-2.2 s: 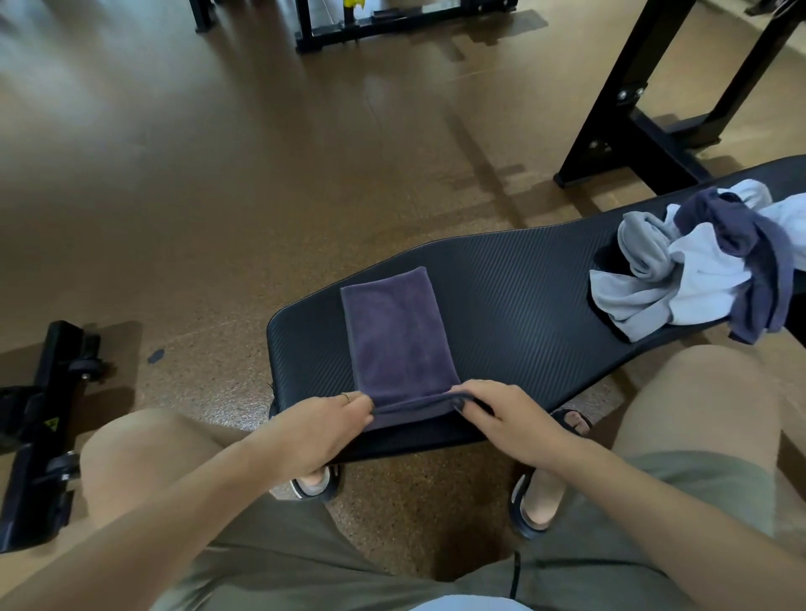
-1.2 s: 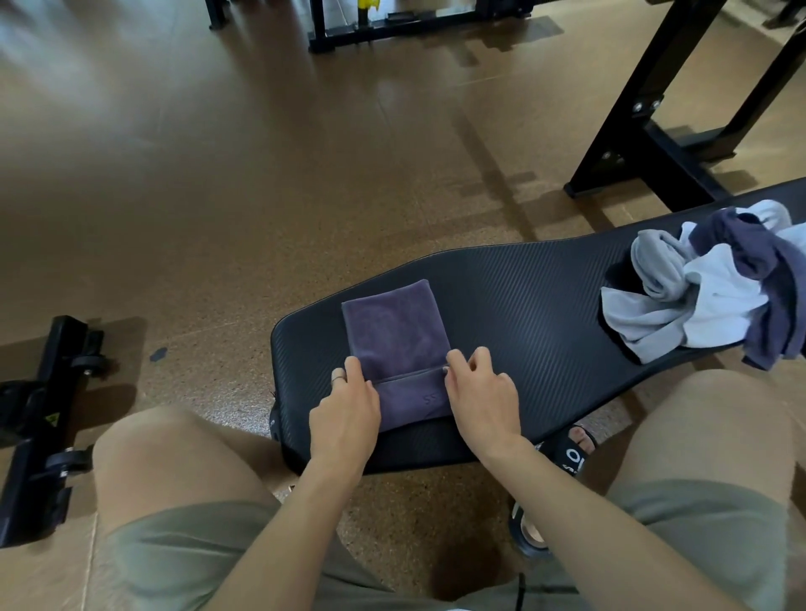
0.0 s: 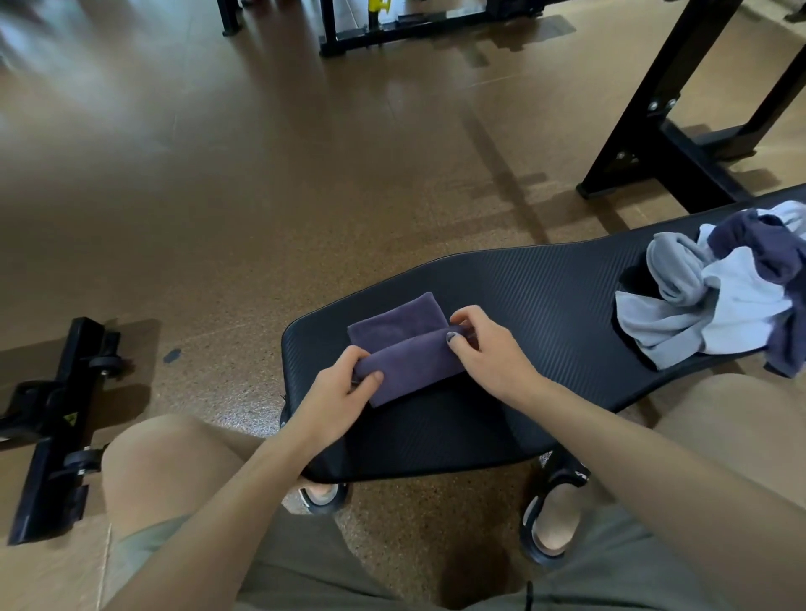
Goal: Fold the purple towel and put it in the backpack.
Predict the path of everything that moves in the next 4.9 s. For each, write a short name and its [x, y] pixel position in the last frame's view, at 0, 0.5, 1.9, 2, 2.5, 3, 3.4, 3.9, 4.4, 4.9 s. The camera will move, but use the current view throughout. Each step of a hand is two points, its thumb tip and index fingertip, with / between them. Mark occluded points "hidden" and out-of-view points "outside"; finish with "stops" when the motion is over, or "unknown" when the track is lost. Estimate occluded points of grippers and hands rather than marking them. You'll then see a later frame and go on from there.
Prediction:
purple towel: [405, 352] [404, 350] [407, 353] [404, 351] [404, 344] [407, 347] [420, 391] [467, 409] outside outside
left hand: [377, 374]/[377, 371] [368, 362]/[363, 360] [375, 368]/[361, 356] [376, 382]/[377, 365] [388, 399]/[384, 366] [375, 347]/[380, 333] [400, 402]/[389, 385] [449, 418]/[448, 413] outside outside
right hand: [450, 336]/[447, 323] [455, 347]/[452, 325] [443, 345]/[459, 334] [446, 353]/[446, 346] [442, 365]/[441, 351] [433, 321]/[445, 312] [443, 359]/[449, 344] [495, 375]/[512, 362] outside outside

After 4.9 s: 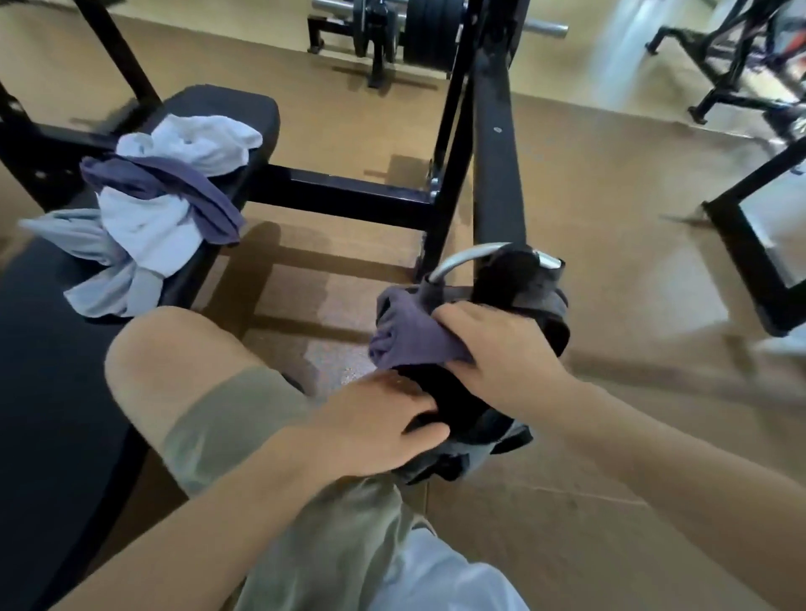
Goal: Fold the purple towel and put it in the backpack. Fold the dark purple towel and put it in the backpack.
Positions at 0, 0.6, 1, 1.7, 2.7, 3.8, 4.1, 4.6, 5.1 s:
purple towel: [413, 331] [430, 433] [423, 374] hidden hidden hidden hidden hidden hidden
dark purple towel: [170, 185] [170, 185] [170, 185] [170, 185] [124, 175] outside outside outside outside
black and grey backpack: [469, 372] [458, 374] [465, 379] [471, 365] [344, 334] hidden hidden hidden hidden
left hand: [448, 425]/[425, 421] [412, 473]/[399, 454] [393, 525]/[405, 511] [421, 432]/[417, 414] [125, 293]/[113, 267] outside outside outside outside
right hand: [447, 355]/[441, 330] [472, 462]/[456, 441] [474, 409]/[453, 370] [431, 381]/[426, 369] [135, 184]/[148, 167] outside outside outside outside

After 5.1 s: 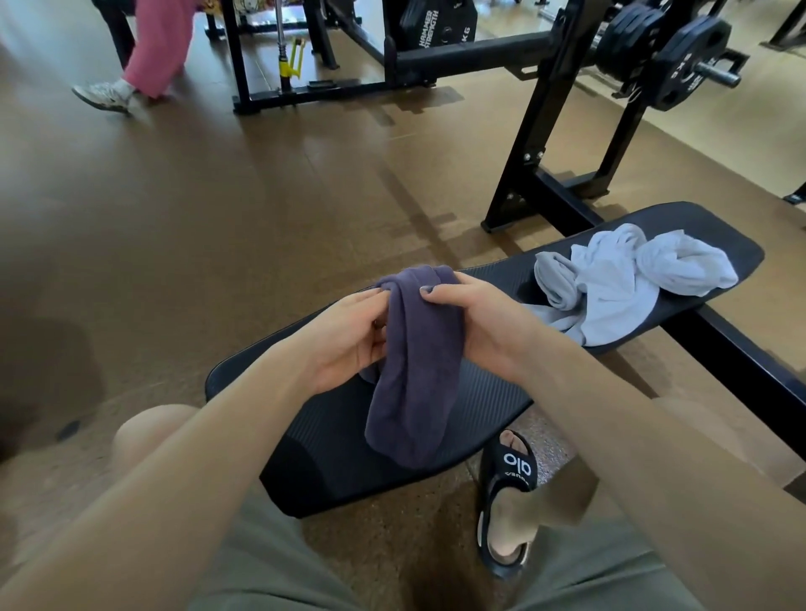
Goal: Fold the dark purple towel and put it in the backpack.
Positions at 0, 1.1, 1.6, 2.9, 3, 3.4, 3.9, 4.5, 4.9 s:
dark purple towel: [417, 362] [383, 350] [398, 344] [409, 297] [400, 243] [395, 335] [393, 376] [408, 393] [407, 394]
left hand: [399, 292]/[422, 308] [349, 281]/[364, 291] [337, 273]/[371, 285] [288, 220]/[278, 202] [270, 175]/[254, 154] [303, 394]/[303, 379] [330, 409]/[311, 418] [341, 412]/[328, 407] [337, 347]/[324, 347]
right hand: [423, 295]/[408, 284] [440, 300]/[429, 304] [468, 296]/[463, 290] [503, 228]/[507, 226] [508, 172]/[514, 164] [487, 371]/[494, 359] [471, 400]/[482, 411] [492, 417]/[497, 405] [451, 334]/[462, 327]

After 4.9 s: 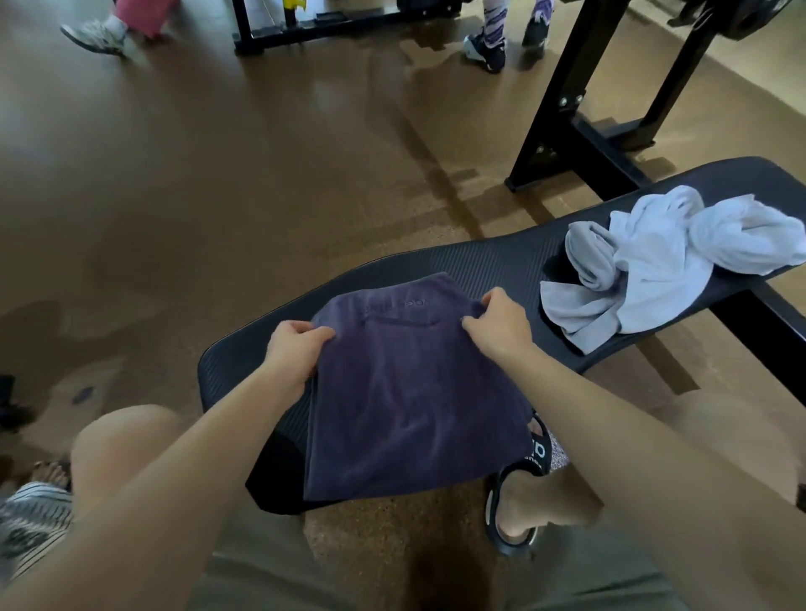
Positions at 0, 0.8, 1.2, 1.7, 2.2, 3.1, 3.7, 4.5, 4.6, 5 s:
dark purple towel: [413, 391] [418, 398] [418, 398] [418, 397] [416, 398] [416, 396] [392, 293] [385, 262] [384, 260] [393, 268]
left hand: [337, 331]/[324, 330] [335, 325]/[341, 321] [336, 316]/[340, 315] [340, 318]/[339, 315] [338, 316]/[334, 318] [319, 307]/[320, 314] [260, 224]/[260, 224] [217, 177]/[233, 171] [213, 179]/[231, 171] [227, 185]/[230, 179]
right hand: [466, 318]/[479, 309] [487, 324]/[484, 310] [482, 309]/[496, 310] [496, 328]/[487, 314] [491, 314]/[497, 307] [499, 308]/[495, 308] [521, 245]/[533, 241] [538, 196]/[562, 193] [537, 194]/[563, 191] [556, 183]/[548, 178]

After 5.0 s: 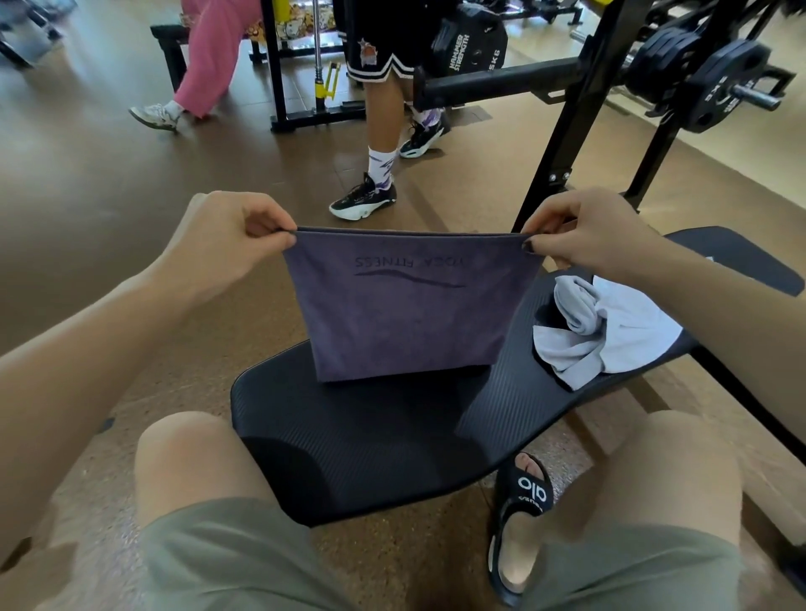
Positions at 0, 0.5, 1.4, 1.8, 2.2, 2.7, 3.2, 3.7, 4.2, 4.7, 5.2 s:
dark purple towel: [409, 302] [413, 303] [408, 281] [408, 244] [413, 369] [414, 388] [413, 384] [416, 390] [419, 390] [415, 390] [388, 381]
left hand: [290, 238]/[294, 234] [295, 257]/[304, 247] [290, 216]/[296, 212] [293, 259]/[297, 253] [329, 449]/[329, 449] [337, 485]/[336, 476] [399, 412]/[389, 371] [411, 343]/[396, 311] [436, 364]/[418, 349] [521, 446]/[519, 431] [394, 418]/[401, 422]
right hand: [533, 243]/[527, 239] [538, 237]/[539, 236] [527, 208]/[527, 212] [520, 253]/[521, 254] [508, 433]/[512, 433] [523, 460]/[518, 456] [447, 406]/[452, 369] [426, 338]/[432, 307] [475, 312]/[478, 298] [476, 305]/[480, 301] [417, 284]/[412, 282]

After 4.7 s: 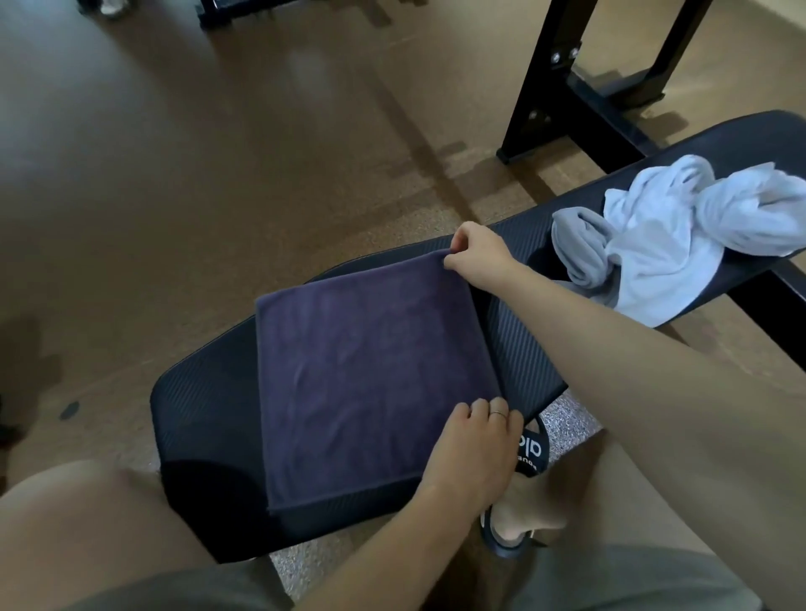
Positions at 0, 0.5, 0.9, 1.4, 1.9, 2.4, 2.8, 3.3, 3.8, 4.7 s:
dark purple towel: [375, 378] [328, 387] [311, 396] [317, 394] [309, 399] [306, 398] [309, 399] [315, 392] stops
left hand: [506, 441]/[504, 421] [332, 444]/[337, 455] [269, 488]/[269, 498] [276, 485]/[271, 490] [264, 488]/[252, 507] [263, 491]/[245, 516] [264, 482]/[243, 498] [255, 371]/[252, 376] [264, 307]/[262, 280] [254, 301]/[250, 295]
right hand: [450, 259]/[454, 254] [363, 244]/[355, 243] [306, 283]/[288, 281] [273, 295]/[283, 296] [272, 294]/[275, 296] [269, 290]/[266, 293] [270, 295]/[271, 283] [273, 400]/[278, 355] [289, 385]/[298, 339] [290, 386]/[297, 339]

